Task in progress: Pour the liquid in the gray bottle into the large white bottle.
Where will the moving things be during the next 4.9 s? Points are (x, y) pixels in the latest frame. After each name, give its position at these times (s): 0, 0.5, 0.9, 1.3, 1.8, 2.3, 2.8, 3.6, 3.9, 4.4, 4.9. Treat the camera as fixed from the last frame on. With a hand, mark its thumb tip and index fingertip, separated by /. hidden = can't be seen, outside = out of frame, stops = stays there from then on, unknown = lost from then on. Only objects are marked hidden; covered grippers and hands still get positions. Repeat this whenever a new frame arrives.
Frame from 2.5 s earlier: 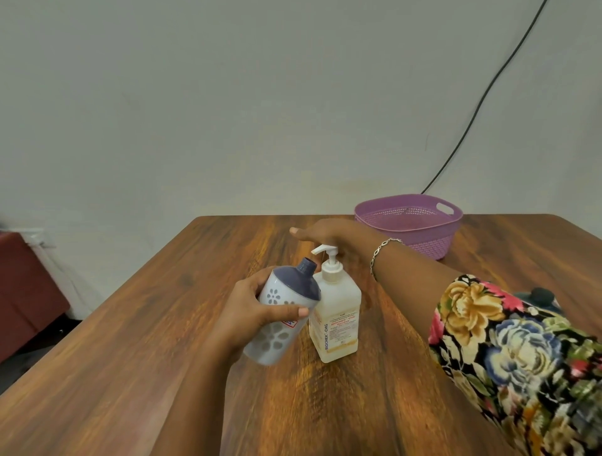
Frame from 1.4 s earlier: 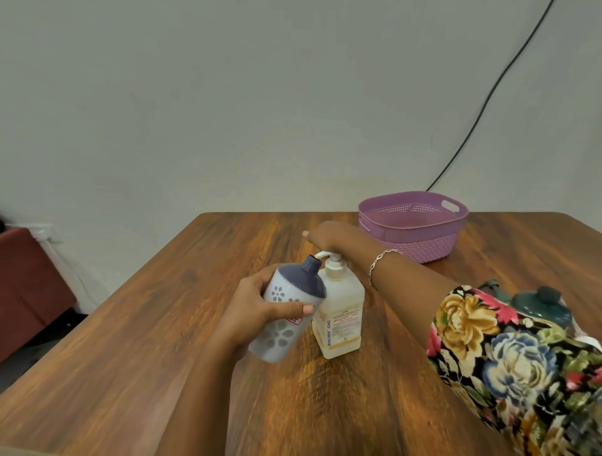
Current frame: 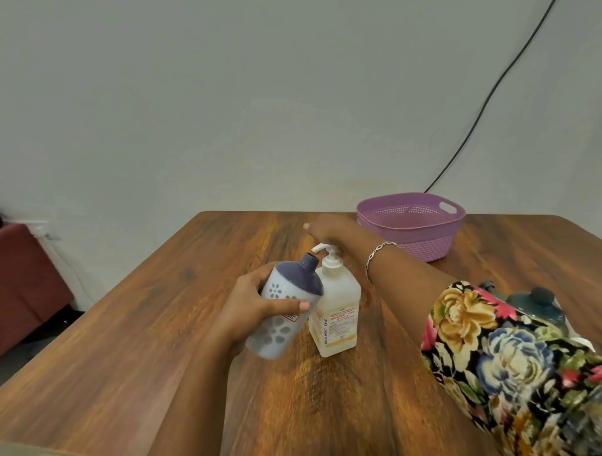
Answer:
right hand: (311, 225)/(323, 249) (307, 239)/(310, 242) (312, 242)/(315, 245) (303, 224)/(314, 243) (323, 243)/(322, 255) (316, 232)/(313, 246) (304, 220)/(316, 242) (307, 219)/(316, 240) (318, 230)/(324, 233) (305, 223)/(314, 234) (321, 232)/(321, 233)

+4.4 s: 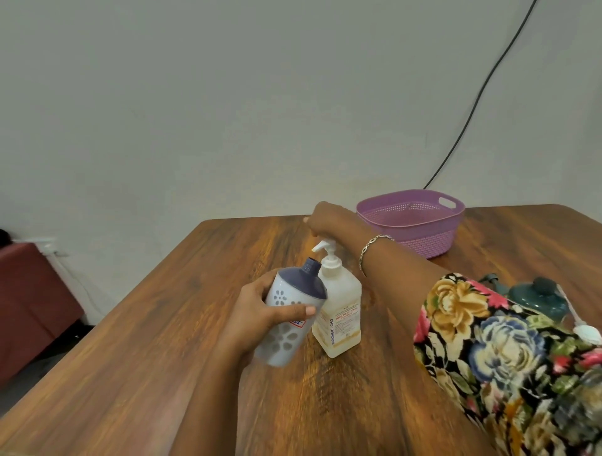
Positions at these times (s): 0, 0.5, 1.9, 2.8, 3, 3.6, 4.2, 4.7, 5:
right hand: (304, 226)/(313, 236) (320, 234)/(321, 235) (317, 237)/(321, 245) (303, 239)/(304, 246) (304, 240)/(306, 247) (293, 241)/(309, 250) (286, 231)/(309, 244) (287, 226)/(308, 238) (289, 238)/(315, 241)

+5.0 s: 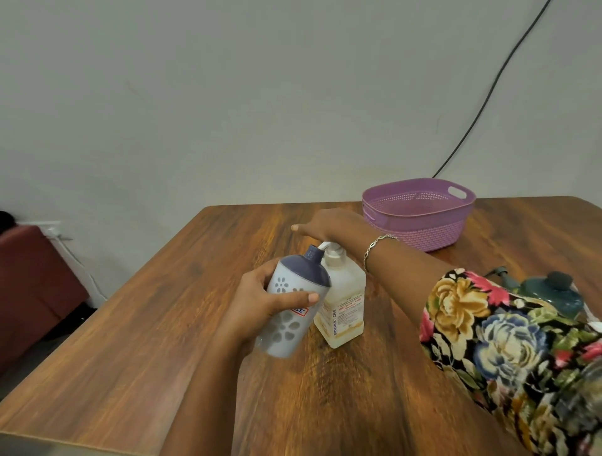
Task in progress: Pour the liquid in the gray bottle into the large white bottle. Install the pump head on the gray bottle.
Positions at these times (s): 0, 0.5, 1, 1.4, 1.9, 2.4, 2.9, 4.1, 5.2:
gray bottle with flower pattern: (293, 303) (298, 301) (297, 295) (309, 303) (388, 322) (435, 314) (434, 316) (467, 317) (510, 317)
left hand: (315, 301)/(308, 275) (322, 304)/(310, 265) (317, 304)/(300, 256) (331, 314)/(304, 257) (414, 330)/(375, 266) (455, 331)/(415, 273) (456, 332)/(417, 280) (485, 332)/(449, 281) (552, 327)/(518, 254)
right hand: (292, 226)/(319, 229) (295, 192)/(318, 227) (314, 178)/(311, 196) (336, 199)/(337, 182) (400, 287)/(370, 245) (428, 322)/(423, 259) (425, 324)/(421, 273) (460, 324)/(454, 273) (537, 318)/(530, 276)

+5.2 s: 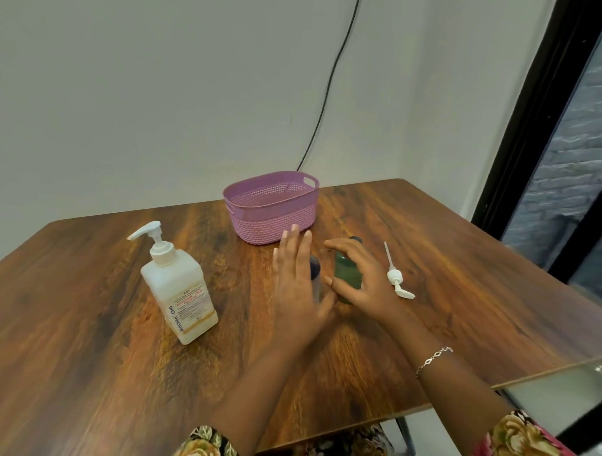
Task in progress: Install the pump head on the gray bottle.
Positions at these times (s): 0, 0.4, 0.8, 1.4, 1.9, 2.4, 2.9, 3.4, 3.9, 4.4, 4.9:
gray bottle with flower pattern: (313, 280) (313, 280) (313, 280) (313, 280) (313, 280) (301, 285) stops
white pump head with tube: (394, 276) (394, 276) (396, 279) (402, 255) (385, 169) (318, 177) (300, 233) (295, 246) (296, 249) stops
left hand: (336, 279)/(306, 226) (417, 307)/(387, 241) (434, 302)/(395, 243) (438, 297)/(422, 250) (329, 245)/(285, 218) (324, 270)/(291, 243) (324, 274)/(293, 248) stops
right hand: (324, 274)/(322, 243) (411, 261)/(401, 242) (407, 289)/(381, 270) (406, 258)/(396, 249) (386, 170)/(385, 154) (318, 175)/(312, 156) (299, 234)/(292, 218) (292, 249)/(285, 235) (287, 258)/(293, 243) (295, 261)/(294, 240) (292, 259)/(290, 237)

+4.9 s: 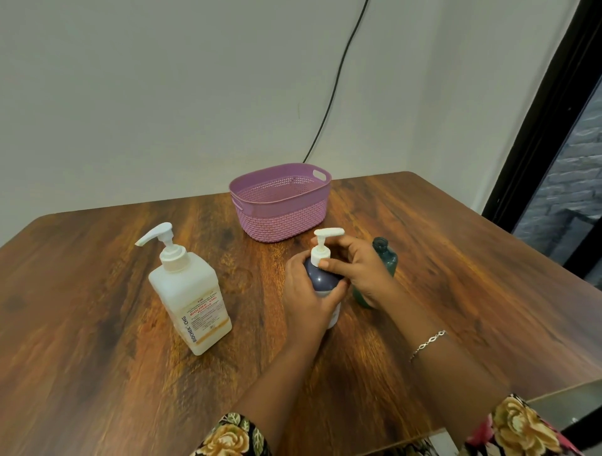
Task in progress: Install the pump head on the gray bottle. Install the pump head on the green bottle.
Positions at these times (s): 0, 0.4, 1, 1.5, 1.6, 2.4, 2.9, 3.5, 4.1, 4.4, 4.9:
left hand: (347, 279)/(315, 250) (348, 278)/(314, 251) (349, 278)/(314, 249) (351, 277)/(313, 248) (347, 278)/(313, 249) (345, 278)/(312, 249) (343, 280)/(313, 251) (407, 299)/(363, 249) (411, 273)/(356, 237) (403, 271)/(362, 237) (400, 270)/(364, 240)
right hand: (316, 263)/(313, 239) (324, 258)/(313, 238) (322, 261)/(313, 243) (321, 260)/(313, 238) (320, 261)/(314, 241) (315, 263)/(310, 242) (314, 261)/(309, 242) (374, 244)/(375, 221) (381, 234)/(379, 232) (364, 239)/(367, 240) (358, 245)/(369, 244)

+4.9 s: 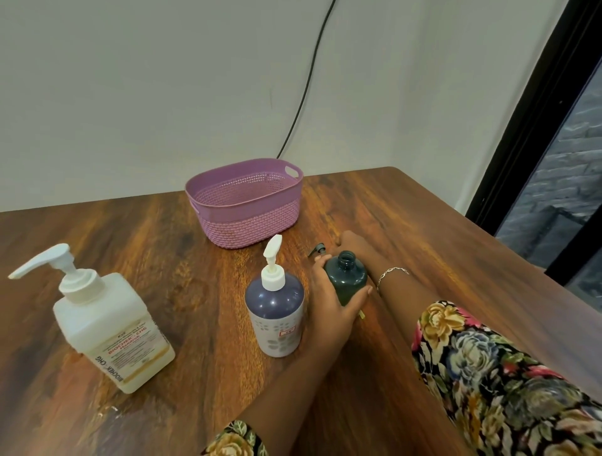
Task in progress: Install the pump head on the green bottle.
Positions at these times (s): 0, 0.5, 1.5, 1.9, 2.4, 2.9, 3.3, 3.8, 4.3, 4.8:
green pump head with yellow tube: (320, 250) (357, 228) (362, 223) (349, 249) (348, 251) (347, 248) (346, 248) (346, 249) stops
right hand: (331, 252)/(341, 252) (346, 227)/(353, 229) (358, 229)/(354, 207) (345, 258)/(336, 239) (338, 263)/(342, 245) (333, 263)/(347, 245) (350, 261)/(341, 232) (348, 254)/(339, 234) (351, 258)/(342, 232) (335, 261)/(341, 246)

